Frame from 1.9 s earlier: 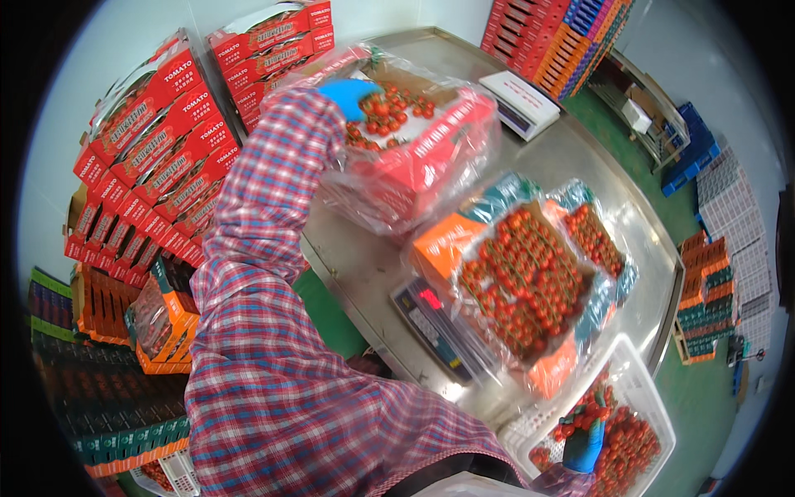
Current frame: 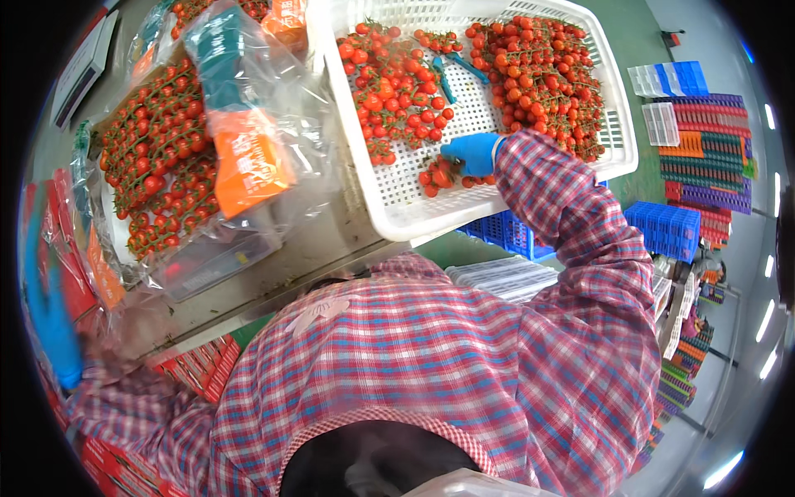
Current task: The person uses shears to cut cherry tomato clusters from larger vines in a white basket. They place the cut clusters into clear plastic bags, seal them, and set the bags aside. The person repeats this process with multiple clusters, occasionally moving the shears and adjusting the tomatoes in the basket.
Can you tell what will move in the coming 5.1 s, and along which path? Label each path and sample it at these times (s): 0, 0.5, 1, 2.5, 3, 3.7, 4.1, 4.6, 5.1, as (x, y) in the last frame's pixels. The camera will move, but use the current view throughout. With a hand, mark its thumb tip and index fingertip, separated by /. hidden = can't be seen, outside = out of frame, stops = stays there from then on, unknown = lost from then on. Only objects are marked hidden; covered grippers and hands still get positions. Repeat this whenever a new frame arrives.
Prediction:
cherry tomato cluster: (442, 174) (466, 178) (454, 153) (46, 267) hidden hidden hidden hidden hidden
cherry tomato cluster: hidden hidden (393, 165) (139, 416) hidden hidden hidden hidden hidden
short cherry tomato cluster: hidden hidden hidden hidden hidden (484, 167) (484, 167) (481, 175) (427, 111)
cherry tomato cluster: hidden hidden hidden hidden hidden hidden (535, 97) (545, 117) (520, 113)
left hand: (86, 246)/(76, 198) (405, 189)/(412, 167) (375, 145)/(418, 136) (142, 431)/(123, 385) unknown
right hand: (462, 168)/(446, 155) (466, 154)/(453, 145) (466, 155)/(439, 136) (51, 257)/(45, 239) unknown

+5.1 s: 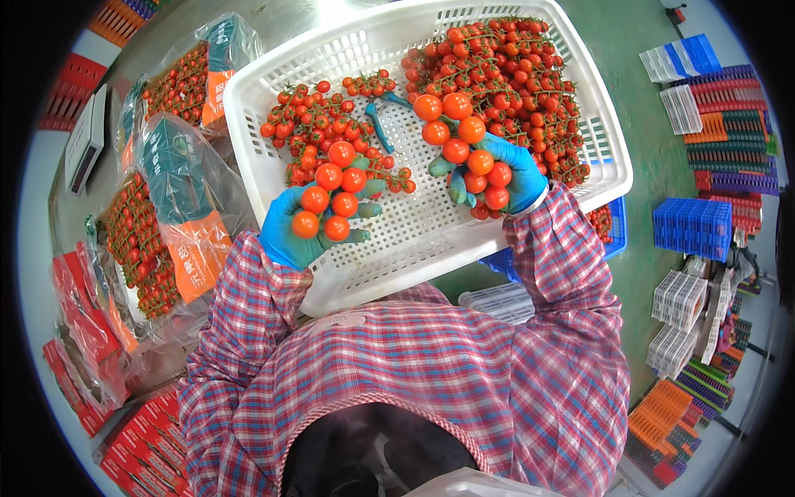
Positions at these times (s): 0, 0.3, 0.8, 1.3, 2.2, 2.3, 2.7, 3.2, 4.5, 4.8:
short cherry tomato cluster: (330, 193) (325, 207) (272, 232) (248, 246) (264, 267) (243, 239) (236, 214) (158, 352) (79, 350) hidden
cherry tomato cluster: (465, 152) (430, 158) (349, 247) (349, 247) (349, 247) (349, 247) (336, 244) (290, 193) (79, 320) (79, 320)
orange-red cherry tomato cluster: hidden hidden (468, 87) (448, 135) (303, 220) (291, 208) (320, 168) stops
left hand: (312, 186)/(356, 172) (301, 182)/(345, 175) (249, 216)/(293, 189) (224, 229)/(275, 198) (247, 243)/(280, 213) (240, 225)/(274, 193) (234, 210)/(243, 178) (147, 356)/(150, 306) (88, 355)/(77, 341) (71, 305)/(64, 289)
right hand: (486, 137)/(441, 141) (445, 184)/(411, 154) (490, 87)/(485, 77) (443, 138)/(411, 130) (368, 195)/(335, 190) (372, 218)/(351, 212) (363, 245)/(329, 235) (287, 163)/(265, 194) (61, 332)/(55, 328) (102, 335)/(91, 316)

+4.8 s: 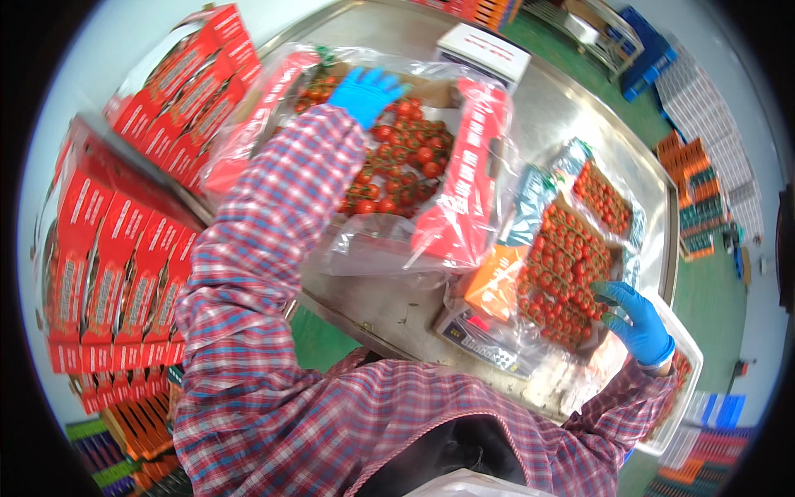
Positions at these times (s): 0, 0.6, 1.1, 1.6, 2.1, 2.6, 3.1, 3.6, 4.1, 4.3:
cherry tomato cluster: hidden hidden (661, 365) (668, 416) (672, 407) (633, 375) (378, 107) hidden hidden hidden
cherry tomato cluster: hidden hidden hidden (669, 358) (673, 373) (551, 284) (336, 108) hidden hidden hidden
left hand: (379, 99)/(402, 85) (311, 73)/(321, 58) (650, 357)/(666, 346) (664, 357)/(675, 350) (682, 354)/(681, 364) (530, 307)/(571, 261) (319, 129)/(353, 93) (412, 117)/(405, 106) (480, 113)/(487, 92) (645, 273)/(661, 253)
right hand: (604, 322)/(599, 289) (609, 425)/(608, 412) (660, 373)/(660, 368) (675, 421)/(671, 407) (682, 409)/(677, 392) (641, 386)/(630, 353) (407, 121)/(403, 100) (589, 260)/(584, 224) (654, 386)/(655, 378) (654, 375)/(654, 370)

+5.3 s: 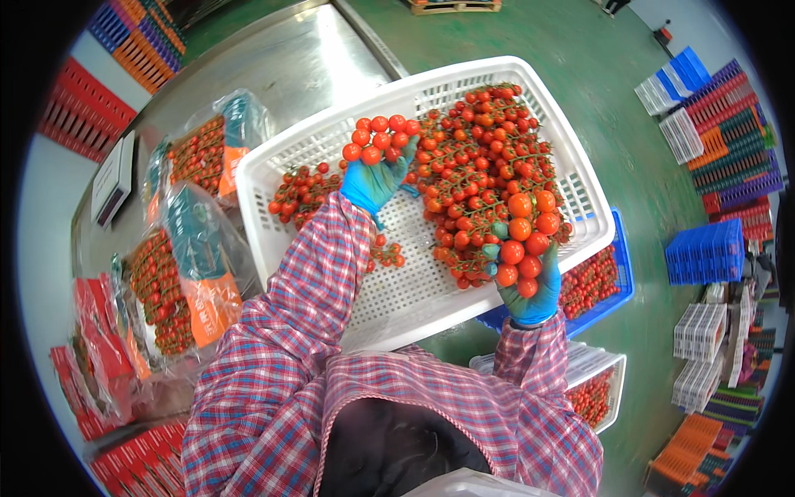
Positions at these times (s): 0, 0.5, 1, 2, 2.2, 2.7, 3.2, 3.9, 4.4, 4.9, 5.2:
cherry tomato cluster: (527, 239) (459, 234) (453, 245) (98, 374) (65, 364) (94, 326) (99, 327) hidden hidden hidden hidden
cherry tomato cluster: (380, 139) (297, 180) (321, 164) (94, 346) hidden hidden hidden hidden hidden hidden hidden
left hand: (370, 134)/(396, 125) (289, 165)/(292, 147) (317, 158)/(325, 152) (98, 352)/(84, 328) (104, 343)/(92, 322) (100, 343)/(88, 324) (115, 357)/(110, 344) (118, 356)/(115, 343) (108, 367)/(105, 354) (109, 366)/(108, 354) (112, 363)/(107, 344)
right hand: (559, 243)/(514, 218) (488, 235)/(439, 215) (491, 232)/(437, 221) (103, 385)/(96, 360) (79, 367)/(61, 347) (97, 316)/(95, 307) (96, 366)/(91, 367) (94, 343)/(96, 339) (107, 342)/(107, 334) (93, 346)/(90, 331) (93, 364)/(89, 355)

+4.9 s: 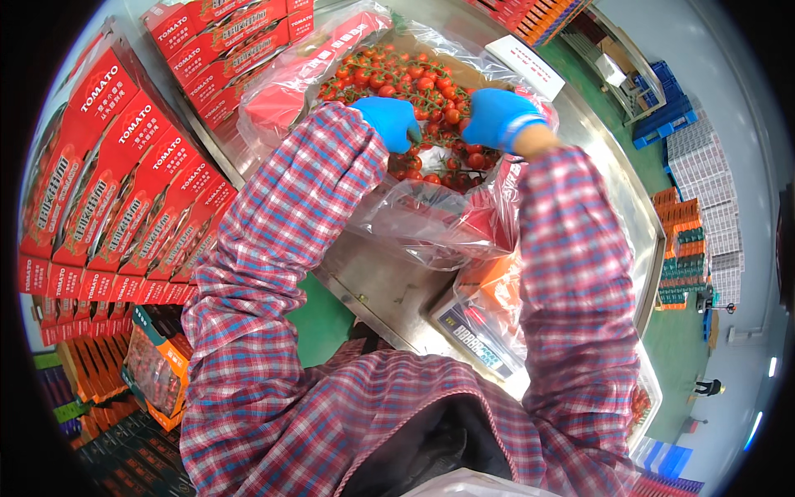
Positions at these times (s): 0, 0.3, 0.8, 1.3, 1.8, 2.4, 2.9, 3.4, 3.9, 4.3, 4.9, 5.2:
single cherry tomato: hidden (558, 226) (561, 394) hidden hidden hidden hidden hidden hidden hidden hidden hidden
small cherry tomato cluster: (612, 364) (612, 364) (612, 364) (612, 364) (614, 355) (627, 378) hidden hidden hidden hidden hidden hidden
cherry tomato cluster: hidden hidden hidden hidden hidden hidden (627, 373) (624, 383) (624, 369) (629, 365) (624, 354) (624, 375)
long cherry tomato cluster: hidden hidden hidden hidden hidden hidden hidden hidden (608, 394) (605, 388) (635, 405) (629, 407)
left hand: (399, 144)/(412, 138) (438, 174)/(464, 164) (422, 123)/(444, 111) (584, 394)/(597, 395) (608, 359)/(611, 351) (628, 373)/(624, 368) (606, 356)/(609, 351) (635, 369)/(625, 385) (638, 360)/(633, 363) (641, 354)/(640, 357) (636, 343)/(634, 346) (630, 365)/(632, 368)
right hand: (469, 135)/(475, 121) (563, 242)/(566, 224) (562, 403)/(565, 392) (610, 418)/(613, 414) (610, 439)/(614, 430) (625, 378)/(625, 371) (628, 382)/(631, 376) (635, 393)/(639, 385) (615, 403)/(616, 389) (611, 397)/(613, 385) (644, 408)/(642, 395) (644, 416)/(639, 399)

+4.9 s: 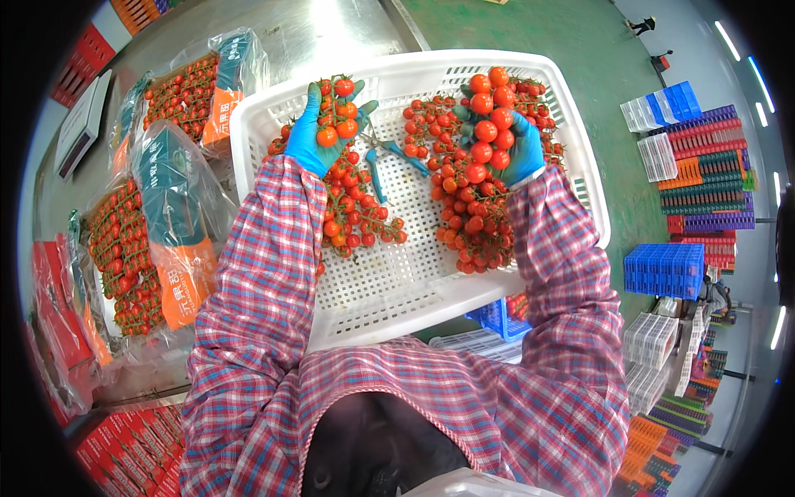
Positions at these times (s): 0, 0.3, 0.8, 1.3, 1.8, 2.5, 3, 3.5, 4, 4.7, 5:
cherry tomato cluster: (335, 112) (313, 159) (55, 370) (59, 344) hidden hidden hidden hidden hidden hidden hidden
long cherry tomato cluster: (491, 122) (444, 158) (189, 290) (100, 362) (70, 370) (118, 353) (123, 319) hidden hidden hidden hidden
cherry tomato cluster: hidden hidden hidden hidden hidden hidden hidden hidden (520, 133) (569, 228) (459, 178)
short cherry tomato cluster: hidden hidden hidden hidden hidden hidden hidden hidden hidden (445, 168) (330, 207)
left hand: (314, 85)/(346, 79) (283, 147)/(323, 127) (61, 380)/(50, 357) (62, 349)/(49, 332) (64, 386)/(59, 355) (106, 392)/(104, 359) (87, 325)/(84, 292) (149, 272)/(127, 241) (410, 216)/(424, 188) (449, 152)/(470, 146) (307, 181)/(352, 168)
right hand: (507, 113)/(470, 102) (485, 142)/(427, 133) (206, 350)/(161, 290) (105, 389)/(78, 362) unknown

